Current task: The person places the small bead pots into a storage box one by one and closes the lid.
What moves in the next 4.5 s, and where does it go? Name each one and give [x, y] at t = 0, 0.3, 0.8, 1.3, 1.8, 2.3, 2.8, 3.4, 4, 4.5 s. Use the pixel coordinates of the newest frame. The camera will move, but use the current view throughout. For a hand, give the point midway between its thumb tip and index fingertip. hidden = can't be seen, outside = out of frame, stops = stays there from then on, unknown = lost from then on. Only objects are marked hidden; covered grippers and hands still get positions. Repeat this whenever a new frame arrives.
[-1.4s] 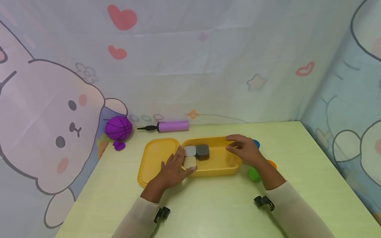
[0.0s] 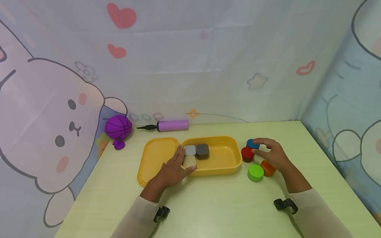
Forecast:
red round bead pot: [248, 155] [248, 155] [248, 155] [248, 155] [247, 155] [248, 155] [247, 152] [249, 147] [249, 143] [242, 144]
right hand: [247, 144] [245, 147] [242, 150] [243, 152] [243, 153] [243, 153] [242, 152] [244, 145] [244, 142] [239, 144]

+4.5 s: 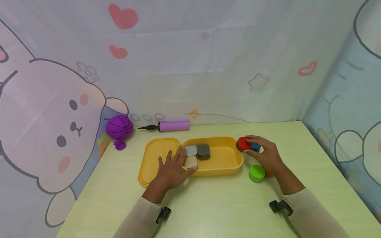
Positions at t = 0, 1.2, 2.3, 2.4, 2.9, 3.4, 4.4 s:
red round bead pot: [243, 145] [220, 150] [209, 160] [209, 160] [208, 162] [204, 162] [204, 162]
right hand: [240, 144] [219, 150] [208, 158] [208, 159] [208, 161] [208, 160] [211, 153]

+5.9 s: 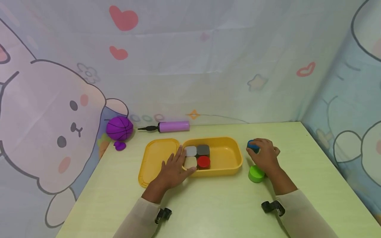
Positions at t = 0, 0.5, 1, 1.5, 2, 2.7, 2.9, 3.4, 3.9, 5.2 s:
blue round bead pot: [253, 146] [253, 147] [253, 147] [253, 148] [251, 146] [250, 138] [247, 136] [232, 140] [222, 145] [217, 150]
right hand: [244, 145] [248, 144] [247, 145] [247, 147] [247, 145] [245, 138] [243, 137] [230, 141] [220, 145] [216, 148]

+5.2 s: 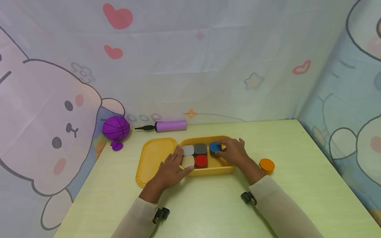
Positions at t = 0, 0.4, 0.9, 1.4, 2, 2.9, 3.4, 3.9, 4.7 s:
right hand: [214, 146] [213, 148] [213, 147] [221, 139] [232, 143] [243, 158] [248, 164] stops

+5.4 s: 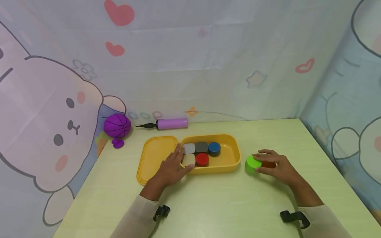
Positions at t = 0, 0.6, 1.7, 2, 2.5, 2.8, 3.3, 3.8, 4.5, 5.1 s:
green round bead pot: [253, 164] [257, 154] [243, 147] [233, 149] [224, 151] [219, 154] [218, 157] [218, 158] [215, 158] [215, 158]
right hand: [249, 160] [255, 154] [240, 147] [231, 149] [221, 150] [217, 152] [216, 154] [215, 156] [216, 155] [218, 151]

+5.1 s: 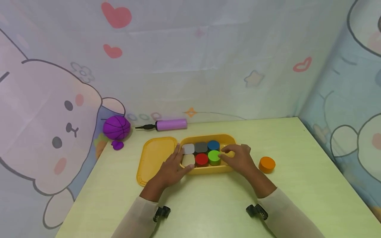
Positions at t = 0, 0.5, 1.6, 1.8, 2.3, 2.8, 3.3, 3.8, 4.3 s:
right hand: [217, 151] [225, 150] [253, 153] [255, 154] [260, 157] [260, 163] [262, 165] [261, 163] [260, 156]

